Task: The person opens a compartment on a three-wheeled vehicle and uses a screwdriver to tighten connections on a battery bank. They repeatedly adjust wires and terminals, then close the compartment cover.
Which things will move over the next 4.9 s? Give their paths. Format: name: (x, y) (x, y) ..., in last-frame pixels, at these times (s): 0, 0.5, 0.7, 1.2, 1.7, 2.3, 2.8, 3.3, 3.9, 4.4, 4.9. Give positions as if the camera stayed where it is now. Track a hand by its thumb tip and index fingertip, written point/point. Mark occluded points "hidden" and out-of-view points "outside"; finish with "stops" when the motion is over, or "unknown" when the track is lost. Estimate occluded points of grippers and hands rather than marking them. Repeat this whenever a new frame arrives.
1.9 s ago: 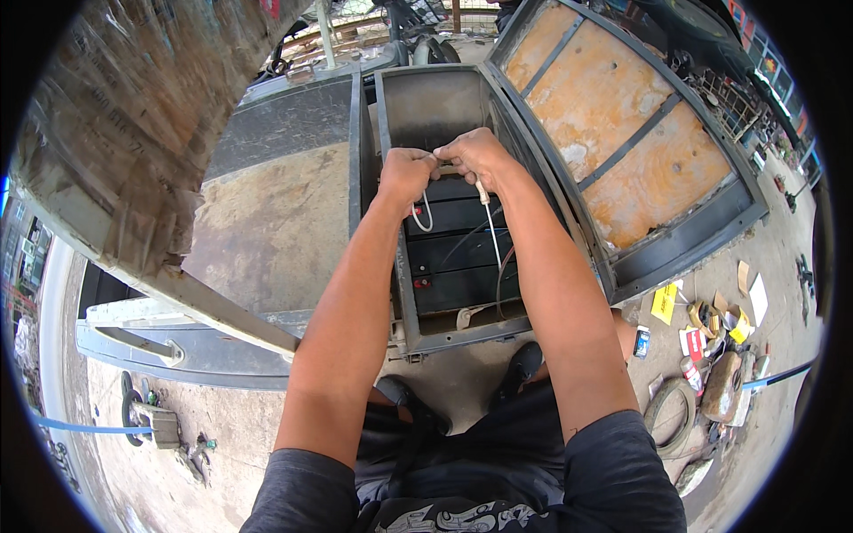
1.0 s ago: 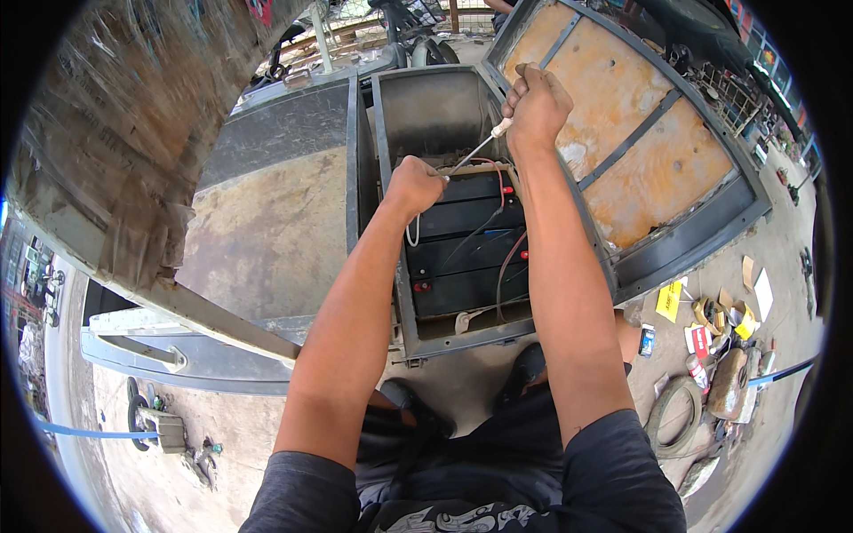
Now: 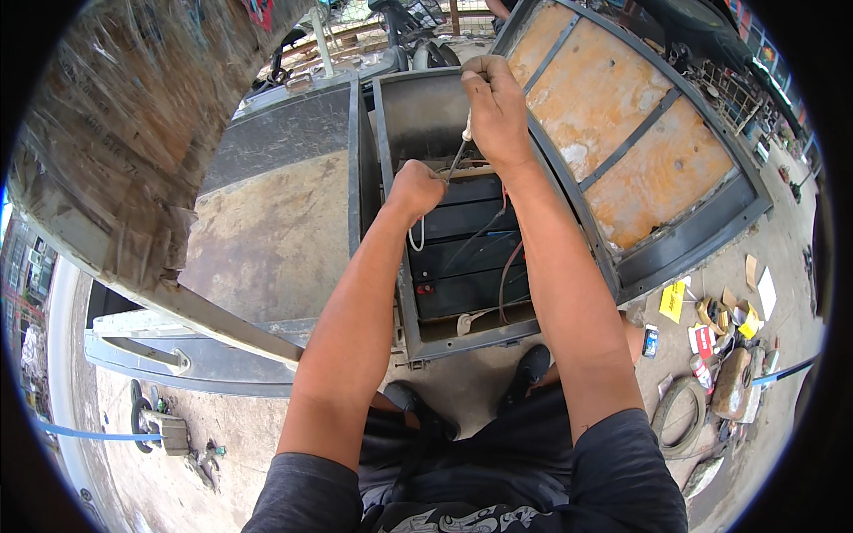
white-handled screwdriver: (464, 141) (455, 138) (459, 138) (437, 158) (417, 154) (424, 174) (424, 173) (427, 173) (419, 178) stops
short white jumper wire: (417, 247) (419, 246) (422, 245) (445, 246) (469, 211) (482, 211) stops
left hand: (441, 188)/(435, 198) (439, 188)/(432, 198) (437, 185)/(433, 194) (429, 202)/(427, 197) (426, 196)/(429, 188) (441, 209)/(435, 211) (441, 212)/(435, 215) (443, 212)/(438, 218) stops
right hand: (470, 76)/(469, 71) (449, 93)/(458, 72) (461, 105)/(470, 84) (434, 135)/(437, 120) (416, 138)/(416, 122) (423, 155)/(423, 141) (423, 156)/(423, 143) (426, 155)/(426, 141) (413, 161)/(416, 145) (407, 155)/(417, 142) (406, 158)/(420, 145)

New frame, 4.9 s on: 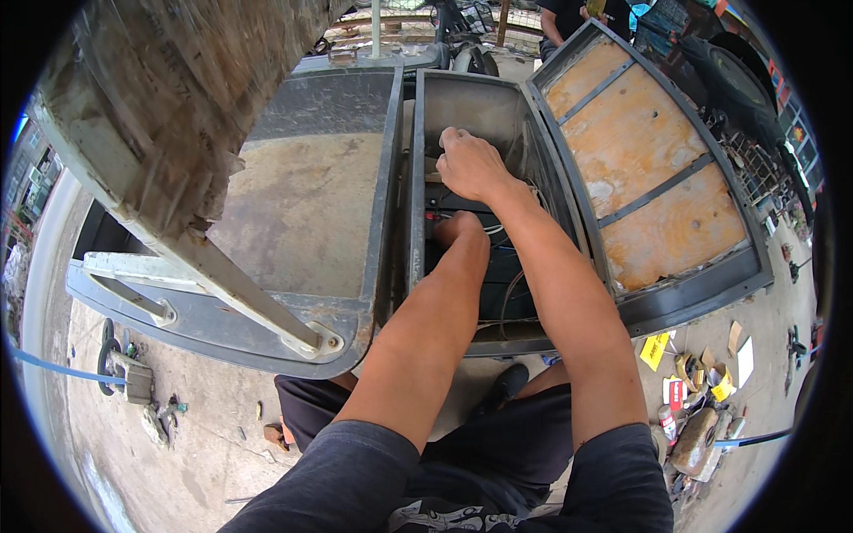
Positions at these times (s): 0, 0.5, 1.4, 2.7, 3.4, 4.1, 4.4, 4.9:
left hand: (461, 217)/(456, 222) (461, 216)/(453, 221) (453, 213)/(449, 216) (467, 212)/(465, 217) (475, 210)/(474, 212) (479, 233)/(473, 229) (483, 234)/(478, 229) (490, 233)/(482, 226)

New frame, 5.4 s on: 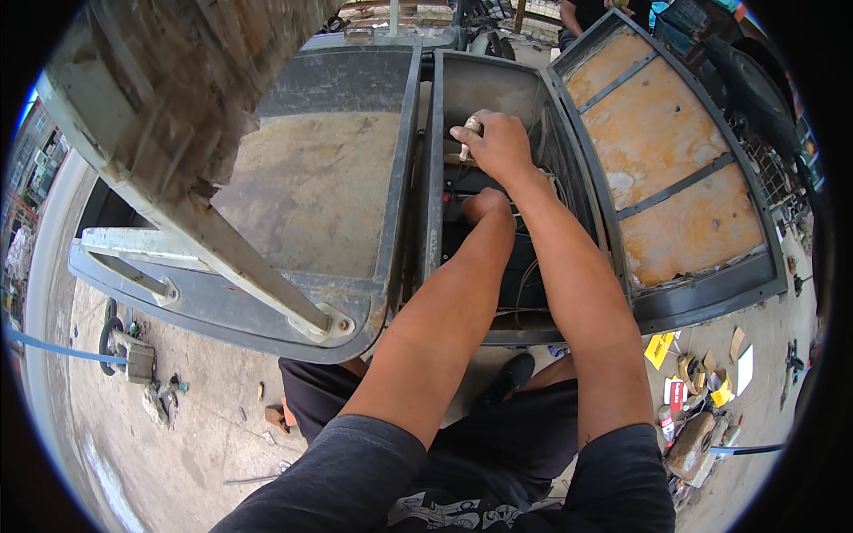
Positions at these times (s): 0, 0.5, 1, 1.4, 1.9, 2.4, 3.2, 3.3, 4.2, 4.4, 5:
white-handled screwdriver: (464, 157) (454, 154) (468, 156) (470, 156) (470, 158) (468, 159) (463, 153) (464, 153) (464, 156) (465, 155) (469, 139)
left hand: (507, 214)/(498, 210) (495, 198)/(492, 200) (502, 207)/(496, 208) (493, 192)/(491, 195) (492, 193)/(492, 196) (492, 196)/(491, 198) (493, 197)/(490, 200) (493, 196)/(490, 200) (500, 195)/(493, 196) (501, 194)/(494, 194) (511, 203)/(505, 200)

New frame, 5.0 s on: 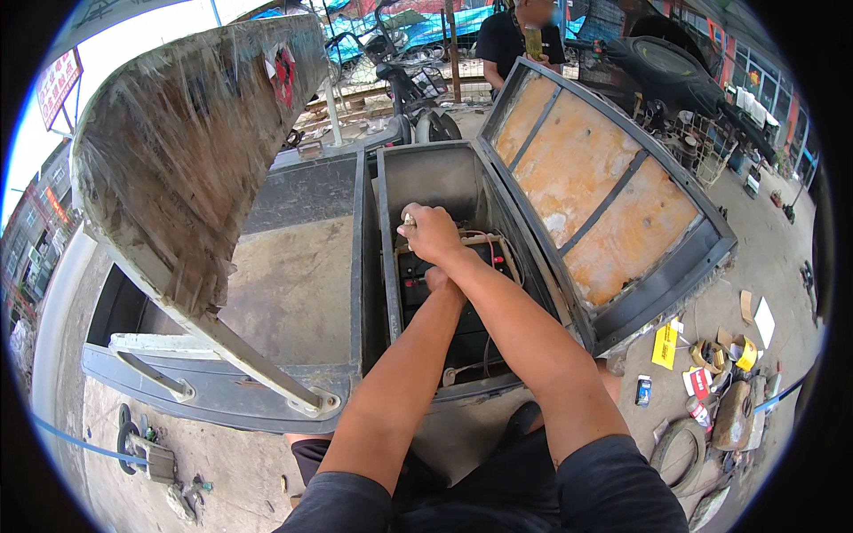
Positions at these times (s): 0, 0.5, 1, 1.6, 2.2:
left hand: (468, 271)/(464, 269) (452, 263)/(451, 266) (433, 284)/(439, 283) (456, 281)/(455, 272) (450, 287)/(451, 279)

